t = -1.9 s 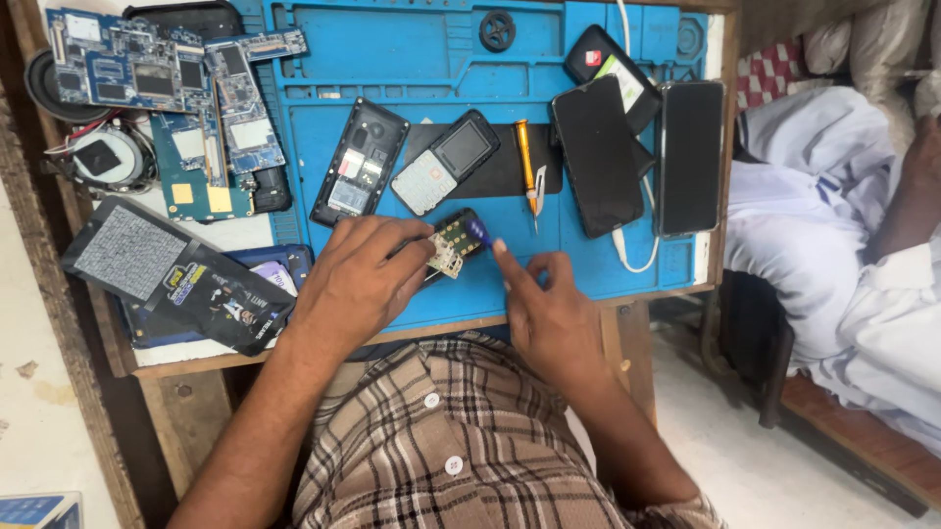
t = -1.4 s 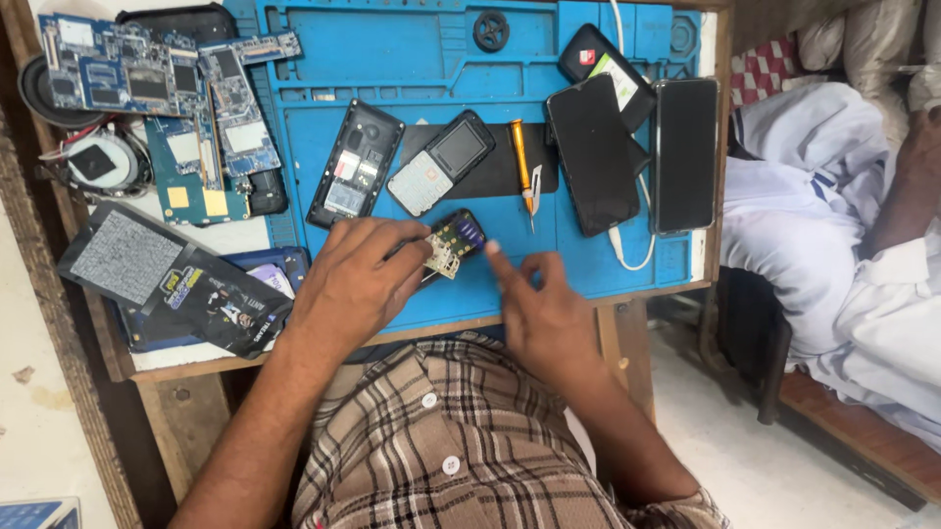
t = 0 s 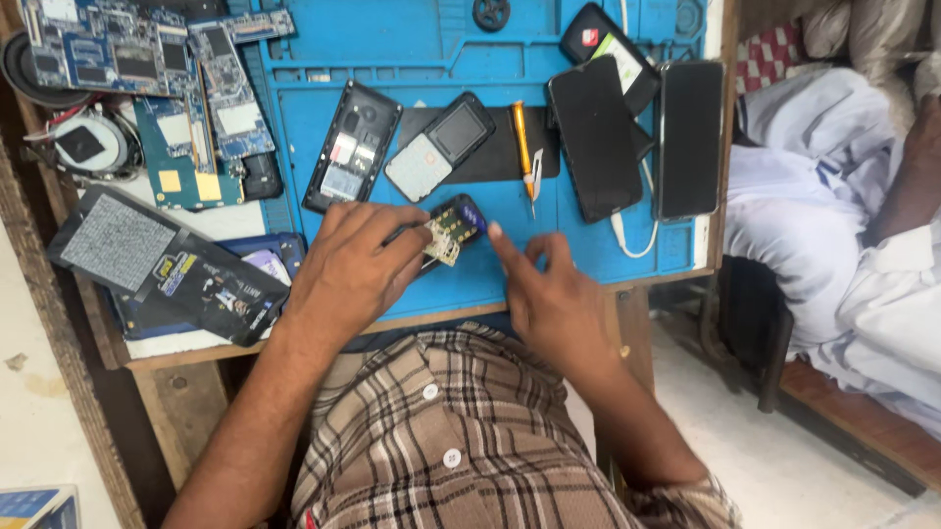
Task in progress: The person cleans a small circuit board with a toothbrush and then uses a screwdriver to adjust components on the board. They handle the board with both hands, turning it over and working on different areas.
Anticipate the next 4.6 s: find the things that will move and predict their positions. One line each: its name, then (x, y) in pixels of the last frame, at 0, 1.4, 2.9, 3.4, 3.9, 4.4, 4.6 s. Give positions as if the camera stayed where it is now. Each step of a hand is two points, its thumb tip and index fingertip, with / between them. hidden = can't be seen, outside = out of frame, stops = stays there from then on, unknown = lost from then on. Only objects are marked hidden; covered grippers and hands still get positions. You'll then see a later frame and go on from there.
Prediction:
blue and pink toothbrush: (485, 226) (476, 223) (572, 237) stops
right hand: (509, 278)/(490, 232) (504, 285)/(486, 235) (501, 240)/(501, 224) (485, 244)/(481, 232) (490, 274)/(479, 231) (504, 274)/(481, 238) (496, 277)/(472, 238)

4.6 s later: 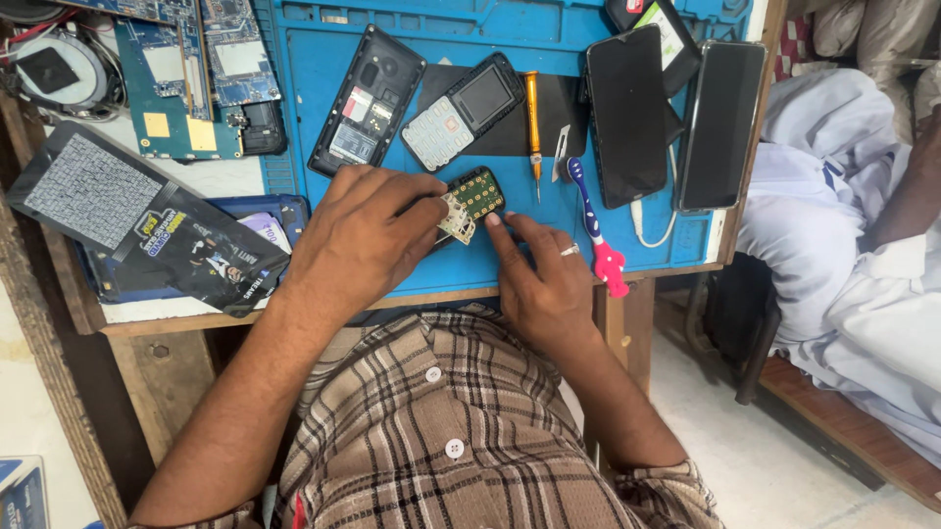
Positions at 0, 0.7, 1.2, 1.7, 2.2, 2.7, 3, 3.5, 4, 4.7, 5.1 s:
blue and pink toothbrush: (593, 226) (591, 224) (545, 238) (497, 258) (474, 252) (472, 234) (473, 247) (475, 236) (495, 239) (487, 240) (485, 259)
white keypad dome sheet: (457, 220) (452, 218) (447, 224) (444, 226) (435, 218) (438, 220) (442, 224) (443, 222) stops
left hand: (435, 238)/(441, 211) (428, 235)/(437, 208) (423, 238)/(434, 215) (422, 238)/(430, 216) (423, 243)/(418, 187) (429, 229)/(412, 168) stops
right hand: (511, 259)/(492, 216) (584, 250)/(607, 220) (549, 261)/(559, 230) (519, 286)/(509, 256) (491, 277)/(480, 247) (487, 263)/(477, 234) (485, 272)/(479, 241) (487, 263)/(482, 233) (502, 264)/(501, 231) (494, 269)/(489, 236) (491, 280)/(485, 250)

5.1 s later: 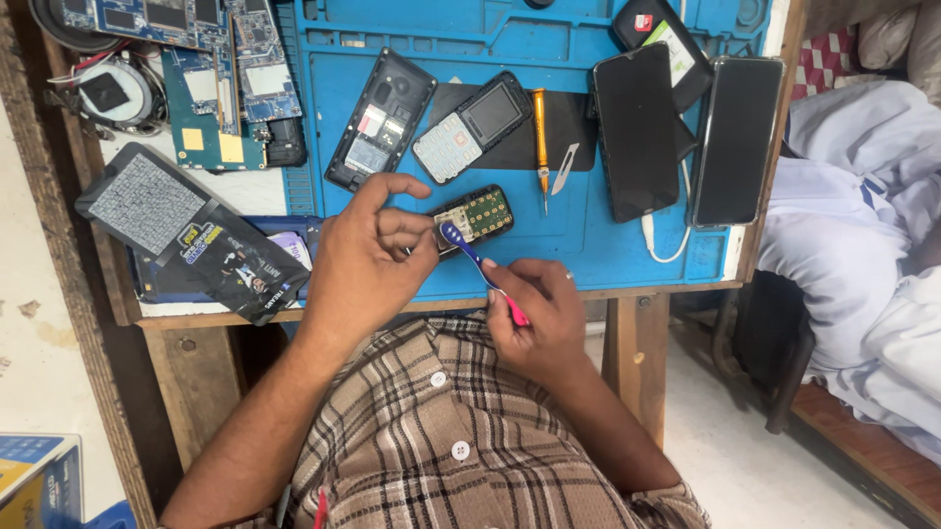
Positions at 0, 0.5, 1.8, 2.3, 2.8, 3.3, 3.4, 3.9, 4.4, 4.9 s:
blue and pink toothbrush: (482, 269) (497, 289) (588, 264) (588, 264) (588, 264) (588, 264) (588, 264) (588, 264) (605, 262) (628, 269)
phone circuit board with screen: (462, 222) (463, 223) (448, 238) (442, 239) (431, 240) (430, 242) (430, 242) (429, 242) (434, 238) (413, 246)
white keypad dome sheet: (448, 228) (451, 228) (440, 239) (436, 239) (426, 240) (426, 242) (426, 242) (427, 243) (449, 234) (456, 226)
left hand: (433, 237)/(423, 190) (432, 236)/(420, 194) (419, 254)/(424, 233) (419, 252)/(416, 231) (404, 255)/(409, 216) (409, 258)/(409, 218) (407, 259)/(407, 219) (408, 263)/(407, 218) (445, 251)/(435, 201) (426, 277)/(413, 225)
right hand: (496, 291)/(489, 262) (516, 313)/(504, 288) (485, 268)/(489, 198) (590, 186)/(572, 161) (575, 185)/(555, 173) (570, 189)/(558, 185) (572, 188)/(559, 182) (587, 189)/(586, 176) (472, 264)/(475, 237) (450, 241)/(477, 223)

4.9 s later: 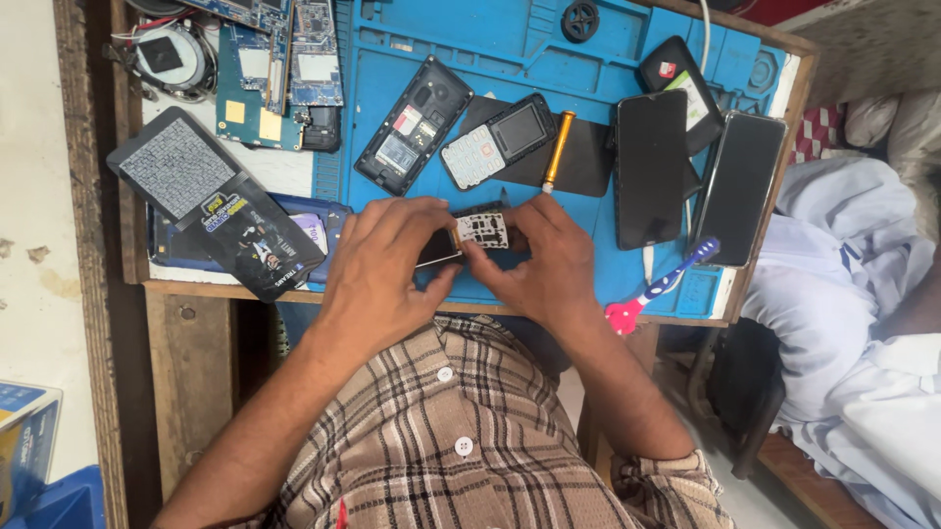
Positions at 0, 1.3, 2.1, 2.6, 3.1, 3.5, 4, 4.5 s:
blue and pink toothbrush: (662, 285) (670, 355) hidden hidden (457, 211) (461, 301) (624, 50) (624, 50)
white keypad dome sheet: (482, 231) (501, 221) hidden hidden (483, 382) (492, 441) (539, 293) (546, 262)
left hand: (449, 275)/(446, 222) (457, 277)/(452, 217) (602, 302)/(599, 303) (709, 366)/(705, 359) (419, 210)/(426, 204) (426, 325)/(429, 310) (491, 240)/(499, 206) (548, 278)/(559, 253)
right hand: (474, 244)/(503, 230) (506, 220)/(512, 215) (290, 260)/(288, 244) (394, 325)/(396, 315) (492, 396)/(485, 383) (501, 455)/(492, 434) (575, 299)/(584, 272) (623, 269)/(628, 260)

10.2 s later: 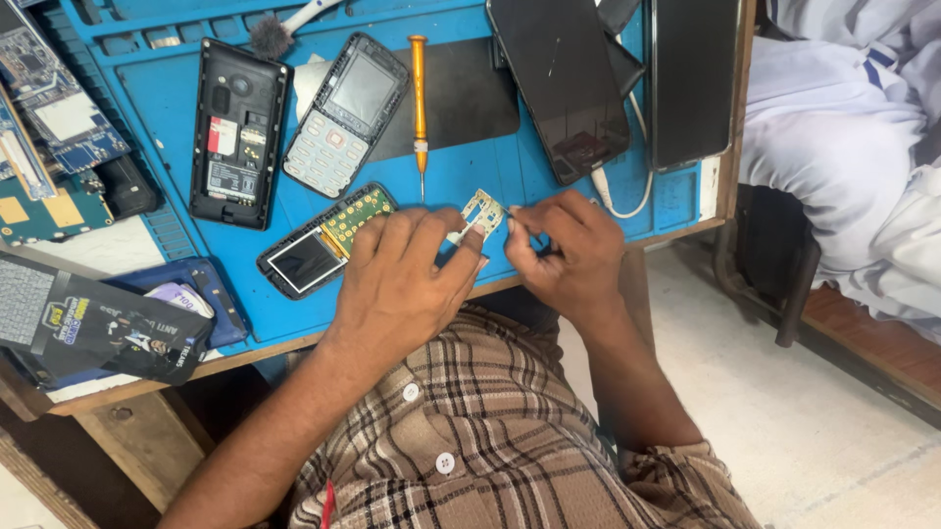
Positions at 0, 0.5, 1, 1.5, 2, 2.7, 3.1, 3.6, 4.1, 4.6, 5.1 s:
small scalpel blade: (504, 210) (500, 213) (503, 212) (516, 209) (487, 209) (506, 196) (487, 198) hidden hidden hidden hidden
left hand: (479, 261)/(475, 230) (477, 264)/(476, 229) (479, 261)/(474, 230) (477, 267)/(474, 230) (465, 265)/(468, 230) (465, 265)/(467, 232) (451, 276)/(463, 228) (468, 282)/(466, 230) stops
right hand: (513, 220)/(518, 211) (509, 230)/(514, 220) (510, 230)/(519, 222) (530, 218)/(533, 206) (493, 219)/(496, 210) (517, 203)/(521, 196) (492, 208)/(494, 197) (486, 211)/(490, 202) (491, 201)/(497, 199) stops

